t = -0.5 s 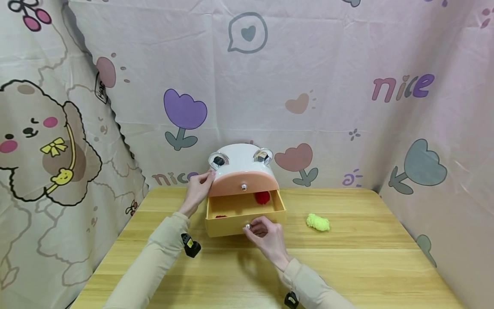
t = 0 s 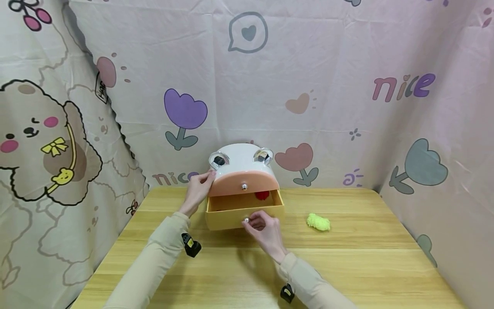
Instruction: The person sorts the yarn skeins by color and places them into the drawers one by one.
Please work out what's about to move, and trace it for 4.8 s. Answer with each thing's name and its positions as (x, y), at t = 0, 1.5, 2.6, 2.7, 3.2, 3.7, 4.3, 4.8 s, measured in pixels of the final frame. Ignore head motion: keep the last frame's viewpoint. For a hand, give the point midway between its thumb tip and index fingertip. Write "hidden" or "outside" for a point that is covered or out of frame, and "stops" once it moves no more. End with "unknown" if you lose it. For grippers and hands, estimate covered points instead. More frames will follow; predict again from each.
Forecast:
right hand: (241, 225) (239, 210) (239, 206) (239, 206) (240, 210) (242, 221) stops

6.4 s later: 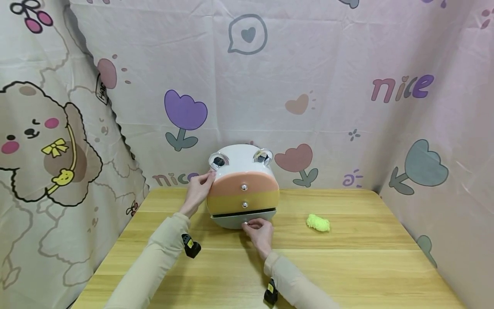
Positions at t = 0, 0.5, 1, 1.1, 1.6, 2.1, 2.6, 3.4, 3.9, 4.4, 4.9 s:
right hand: (239, 227) (240, 234) (242, 239) (242, 240) (244, 245) (245, 244) (249, 241) (281, 225) (302, 217) (315, 217) (314, 224)

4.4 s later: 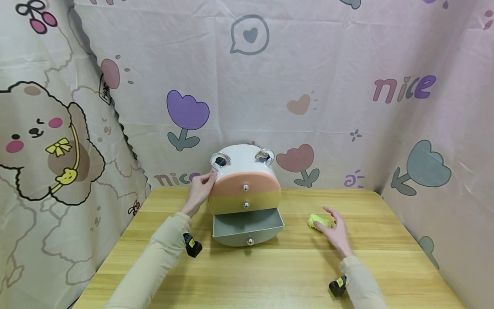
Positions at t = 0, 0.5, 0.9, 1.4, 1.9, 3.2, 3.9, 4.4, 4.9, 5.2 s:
neon yellow-green yarn skein: (320, 222) (320, 222) (319, 222) (319, 223) (318, 223) (297, 212) (277, 212) (260, 223) (241, 227) (241, 227)
right hand: (316, 217) (315, 224) (316, 226) (317, 228) (316, 228) (295, 217) (274, 216) (265, 216) (267, 216) (269, 217)

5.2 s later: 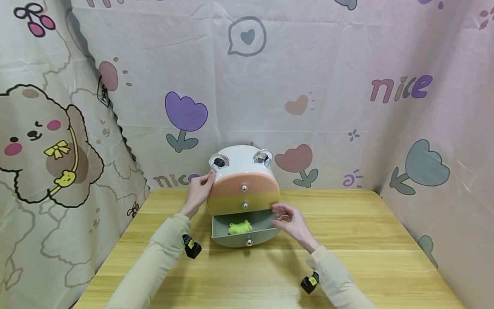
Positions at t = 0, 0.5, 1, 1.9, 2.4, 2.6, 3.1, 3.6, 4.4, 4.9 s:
right hand: (268, 217) (273, 217) (271, 226) (254, 244) (248, 246) (247, 247) (245, 247) (244, 247) (244, 242) (242, 235)

